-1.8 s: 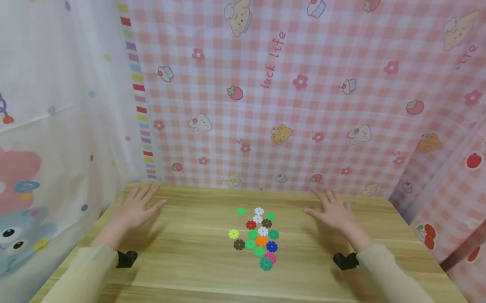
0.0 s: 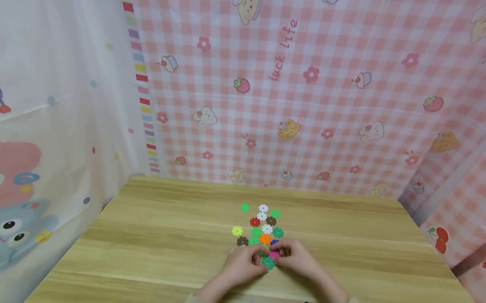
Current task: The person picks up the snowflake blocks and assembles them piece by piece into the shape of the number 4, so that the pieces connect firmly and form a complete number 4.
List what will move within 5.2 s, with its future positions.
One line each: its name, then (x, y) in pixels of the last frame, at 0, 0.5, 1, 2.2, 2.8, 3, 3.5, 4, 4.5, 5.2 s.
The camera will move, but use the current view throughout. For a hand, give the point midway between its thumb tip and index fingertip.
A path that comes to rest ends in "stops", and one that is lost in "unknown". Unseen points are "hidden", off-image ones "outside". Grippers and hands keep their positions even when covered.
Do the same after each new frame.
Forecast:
teal snowflake block: (268, 263) (267, 262) (265, 264) (238, 211) (240, 213) (242, 214) (243, 215) (243, 215) (244, 216) (244, 220)
pink snowflake block: (274, 256) (274, 256) (275, 257) (263, 213) (256, 214) (256, 215) (254, 216) stops
left hand: (267, 257) (266, 257) (264, 259) (237, 207) (237, 212) (239, 213) (240, 213) (240, 212) (242, 213) (241, 216)
right hand: (269, 251) (269, 251) (270, 253) (262, 210) (255, 213) (254, 214) (252, 215) stops

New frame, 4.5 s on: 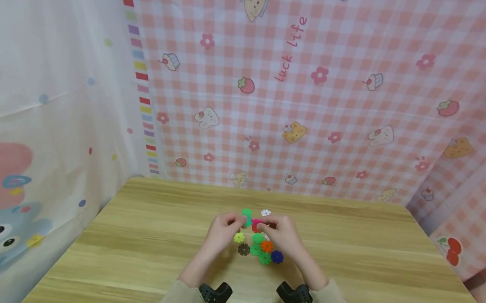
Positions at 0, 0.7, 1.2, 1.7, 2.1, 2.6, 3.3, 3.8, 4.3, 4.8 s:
teal snowflake block: (247, 222) (247, 226) (245, 231) (243, 229) (237, 226) (235, 224) (235, 218) (236, 220) (240, 222) (242, 224)
pink snowflake block: (257, 224) (256, 225) (256, 225) (253, 225) (246, 220) (245, 218) (244, 214) (246, 216) (249, 219) (252, 222)
blue snowflake block: (277, 256) (277, 256) (277, 256) (277, 256) (277, 256) (277, 256) (276, 255) (278, 253) (274, 221) (264, 216)
right hand: (255, 221) (254, 223) (251, 223) (252, 222) (269, 245) (275, 251) (275, 252) (278, 249) (271, 221) (264, 216)

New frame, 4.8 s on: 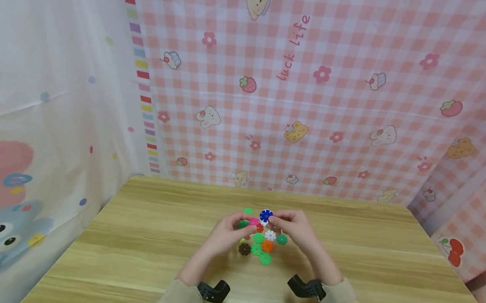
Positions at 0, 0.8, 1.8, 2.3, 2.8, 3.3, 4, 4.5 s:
pink snowflake block: (253, 221) (254, 221) (254, 219) (254, 219) (252, 223) hidden hidden (245, 230)
blue snowflake block: (266, 215) (262, 216) (262, 214) (263, 214) (260, 218) (258, 224) (254, 224) (251, 220)
right hand: (266, 216) (259, 218) (261, 216) (261, 216) (259, 221) (259, 222) (273, 222) (277, 234)

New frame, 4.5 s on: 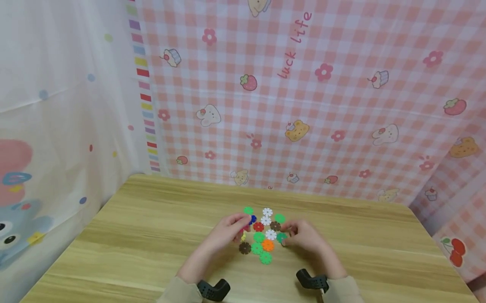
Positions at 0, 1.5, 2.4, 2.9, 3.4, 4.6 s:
pink snowflake block: (245, 229) (248, 231) (251, 234) (251, 235) (247, 239) (243, 236)
teal snowflake block: (281, 237) (275, 222) (263, 222) (264, 223) (262, 225) (256, 221)
right hand: (278, 233) (274, 221) (265, 222) (266, 224) (267, 222) (264, 241)

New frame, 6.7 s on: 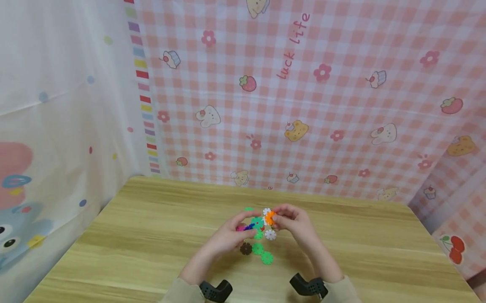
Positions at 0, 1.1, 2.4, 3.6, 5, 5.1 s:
orange snowflake block: (270, 218) (266, 218) (264, 218) (259, 215) (262, 222) (263, 224)
white snowflake block: (270, 235) (270, 235) (270, 235) (270, 235) (275, 218) (274, 219)
right hand: (270, 212) (267, 213) (270, 210) (265, 230) (274, 216) (272, 216)

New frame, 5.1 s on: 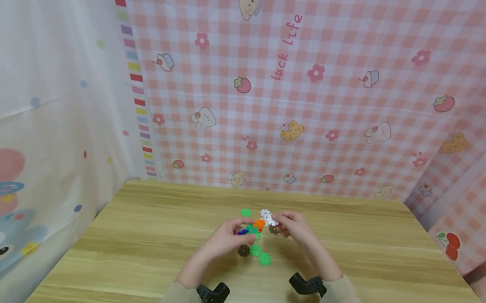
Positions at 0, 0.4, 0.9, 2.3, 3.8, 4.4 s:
blue snowflake block: (243, 232) (243, 233) (245, 233) (244, 247) hidden hidden
teal snowflake block: (252, 229) (252, 231) (254, 231) (251, 242) (248, 236) (248, 236)
right hand: (269, 217) (266, 219) (265, 221) (267, 222) (264, 253) (267, 254)

